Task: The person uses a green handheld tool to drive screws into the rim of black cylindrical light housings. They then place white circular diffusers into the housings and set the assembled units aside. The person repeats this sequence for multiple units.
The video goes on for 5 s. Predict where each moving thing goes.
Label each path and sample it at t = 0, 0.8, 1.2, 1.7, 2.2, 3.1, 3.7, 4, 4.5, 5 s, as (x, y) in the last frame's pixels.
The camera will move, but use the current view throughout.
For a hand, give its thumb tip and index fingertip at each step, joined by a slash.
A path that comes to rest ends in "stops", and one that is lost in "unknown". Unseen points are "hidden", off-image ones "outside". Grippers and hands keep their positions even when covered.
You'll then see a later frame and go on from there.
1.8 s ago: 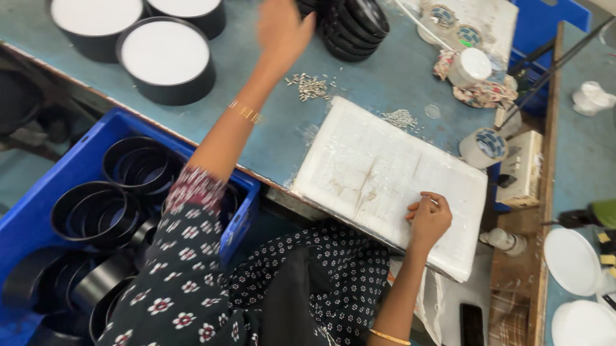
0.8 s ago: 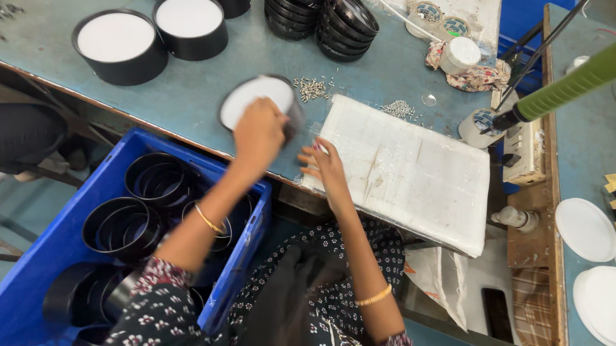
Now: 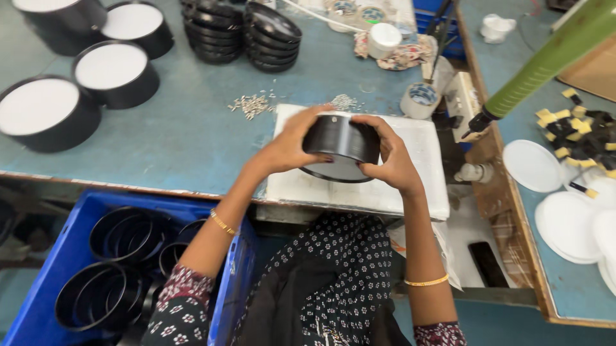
green electric screwdriver: (544, 65) (607, 94) (584, 87) (604, 114) (581, 128) (581, 77) (525, 64) (533, 63) (601, 70) outside
black cylindrical housing ring: (341, 147) (414, 181) (426, 176) (440, 190) (432, 197) (450, 169) (450, 169) (450, 169) (426, 158) (435, 165)
white circular diffuser: (337, 169) (409, 199) (422, 195) (437, 208) (428, 216) (452, 186) (452, 186) (452, 186) (436, 175) (445, 183)
left hand: (328, 160)/(325, 108) (419, 191)/(416, 152) (429, 189)/(427, 149) (445, 203)/(441, 164) (438, 209)/(438, 170) (461, 132)/(457, 133) (357, 106)/(350, 100) (401, 173)/(394, 129) (433, 165)/(426, 122) (420, 178)/(411, 139)
right hand: (359, 167)/(354, 122) (582, 67)/(600, 62) (539, 71)/(542, 71) (557, 90)/(557, 92) (535, 103)/(538, 108) (586, 34)/(593, 32) (500, 48)/(529, 32) (504, 48)/(529, 34) (591, 40)/(614, 34) outside

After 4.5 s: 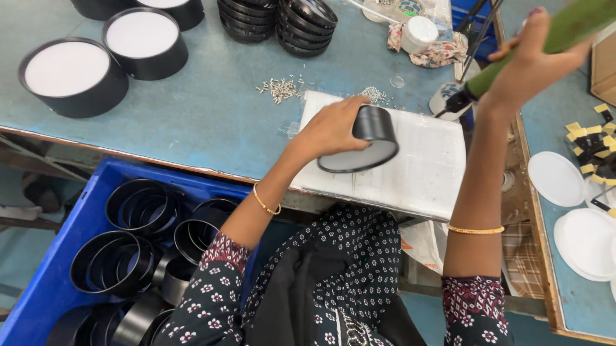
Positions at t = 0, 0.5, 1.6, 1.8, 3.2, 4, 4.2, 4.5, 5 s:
green electric screwdriver: (534, 50) (566, 79) (521, 84) (521, 79) (495, 56) (509, 44) (518, 50) (536, 93) (558, 95)
black cylindrical housing ring: (359, 139) (362, 148) (375, 185) (376, 185) (378, 170) (378, 170) (384, 171) (388, 163) (373, 166)
white circular diffuser: (359, 157) (363, 166) (371, 206) (371, 206) (376, 188) (376, 188) (384, 190) hidden hidden
black mounting bracket strip: hidden hidden hidden hidden hidden hidden hidden (390, 146) (374, 151)
left hand: (366, 148)/(365, 101) (348, 160)/(344, 117) (394, 197)/(392, 136) (397, 197)/(394, 135) (396, 115)/(385, 119) (344, 121)/(345, 100) (371, 184)/(366, 137) (374, 188)/(388, 156) (344, 192)/(357, 171)
right hand: (536, 18)/(567, 14) (560, 49)/(573, 55) (492, 74)/(497, 68) (486, 75)/(489, 71) (464, 46)/(492, 36) (467, 47)/(518, 32) (482, 48)/(533, 39) (517, 84)/(570, 75) (384, 163)/(392, 159)

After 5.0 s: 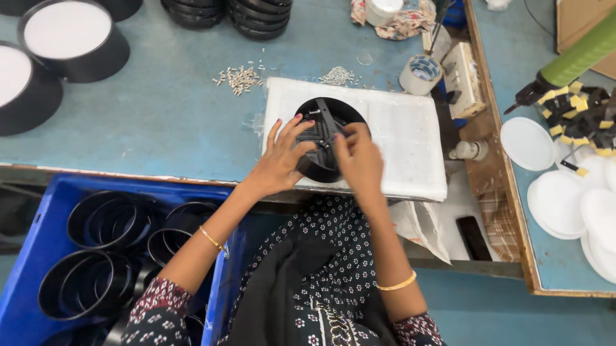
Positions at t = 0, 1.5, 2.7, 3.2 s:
black ribbed base plate: (325, 146) (340, 136) (319, 143) (318, 146)
black mounting bracket strip: (329, 123) outside hidden hidden
left hand: (304, 171)/(313, 146) (307, 148)/(314, 122) outside outside
right hand: (340, 135)/(349, 130) outside (323, 184)/(341, 161) (317, 189)/(332, 175)

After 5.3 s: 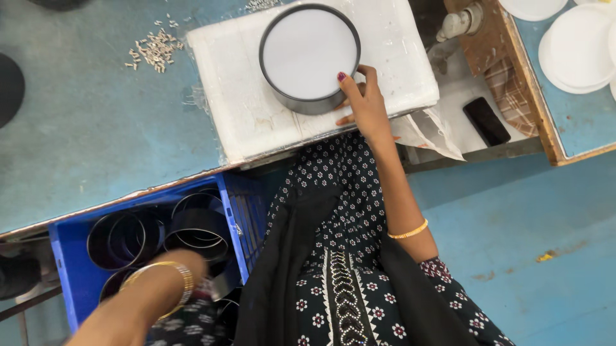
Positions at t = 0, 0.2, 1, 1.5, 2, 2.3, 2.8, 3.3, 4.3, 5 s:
black cylindrical housing ring: (310, 59) (308, 63) (318, 62) (318, 26) (199, 230) (152, 311) (151, 325) (155, 296) (132, 252) (132, 252)
white circular diffuser: (309, 54) (308, 59) (313, 64) (313, 64) (313, 64) (313, 64) (313, 64) (313, 64) (308, 81) (313, 60)
black ribbed base plate: hidden hidden hidden (328, 59) (328, 59) (328, 59) (328, 59) (328, 59) (313, 55) (311, 40)
left hand: outside (235, 87)/(222, 59) (265, 71)/(265, 63) (270, 102)/(235, 59) unknown
right hand: (342, 75)/(353, 67) (335, 76)/(358, 59) (356, 45)/(371, 33) (366, 40)/(368, 24) (399, 26)/(391, 24) (402, 43)/(401, 46) (404, 46)/(408, 49) (393, 48)/(403, 49) (318, 64)/(332, 36) outside

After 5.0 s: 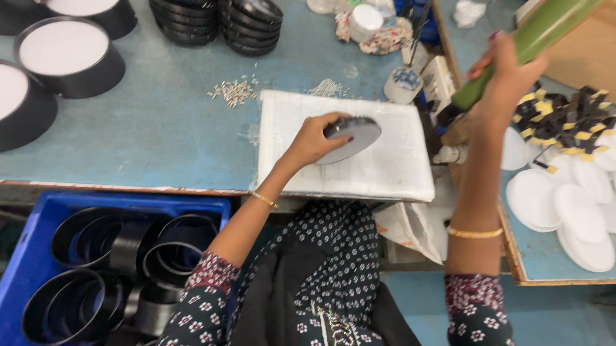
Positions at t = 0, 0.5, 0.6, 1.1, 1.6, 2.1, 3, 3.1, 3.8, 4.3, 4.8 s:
green electric screwdriver: (520, 50) (453, 36) (450, 37) (442, 37) (448, 33) (451, 31) (472, 25) (475, 26) (519, 30) (534, 51) (476, 50)
white circular diffuser: (348, 144) (354, 148) (354, 148) (356, 148) (359, 148) (359, 147) (332, 139) (324, 144) (331, 147) (355, 148) (358, 154)
black ribbed base plate: (346, 132) (354, 138) (354, 137) (356, 137) (359, 137) (358, 134) (327, 129) (321, 133) (328, 138) (353, 138) (358, 143)
left hand: (350, 142)/(351, 121) (362, 147)/(363, 129) (362, 147)/(362, 128) (362, 146)/(362, 128) (366, 147)/(362, 134) (370, 144)/(361, 123) (316, 149)/(313, 128) (315, 149)/(312, 128) (313, 158)/(321, 131) (352, 150)/(362, 123) (361, 154)/(369, 134)
right hand: (501, 34)/(517, 37) (420, 37)/(425, 38) (414, 37)/(421, 39) (414, 38)/(419, 38) (409, 48)/(416, 45) (420, 38)/(423, 38) (391, 94)/(402, 84) (400, 89)/(405, 81) (363, 59)/(354, 65) (500, 52)/(537, 46) (427, 62)/(435, 60)

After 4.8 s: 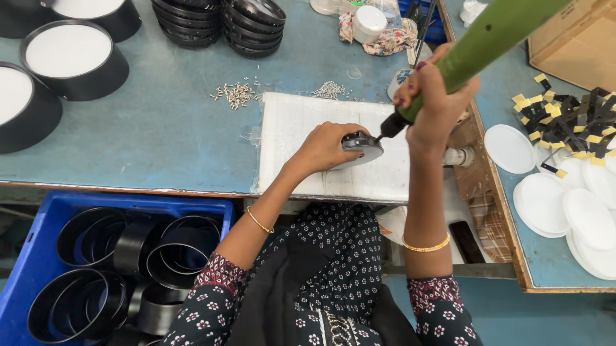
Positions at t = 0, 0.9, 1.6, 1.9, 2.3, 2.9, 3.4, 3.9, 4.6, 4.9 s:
green electric screwdriver: (472, 53) (453, 51) (437, 48) (437, 39) (433, 23) (573, 55) stops
white circular diffuser: (358, 156) (361, 155) (359, 154) (357, 155) (359, 154) (359, 151) (344, 142) (345, 144) (338, 153) (358, 187)
black ribbed base plate: (358, 145) (360, 143) (358, 142) (357, 143) (357, 144) (356, 142) (338, 129) (343, 129) (339, 126) (327, 139)
left hand: (359, 157)/(368, 136) (361, 155)/(366, 134) (360, 152)/(364, 131) (357, 155)/(364, 135) (356, 158)/(365, 138) (358, 155)/(361, 135) (349, 129)/(333, 116) (351, 118)/(342, 118) (344, 115)/(333, 117) (328, 110)/(320, 113)
right hand: (424, 65)/(432, 63) (398, 75)/(405, 75) (403, 58)/(413, 57) (415, 41)/(422, 39) (366, 85)/(368, 79) (349, 67)/(343, 66) (363, 130)/(361, 126) (358, 144)/(359, 133) (360, 151)/(365, 142) (389, 172)/(383, 167)

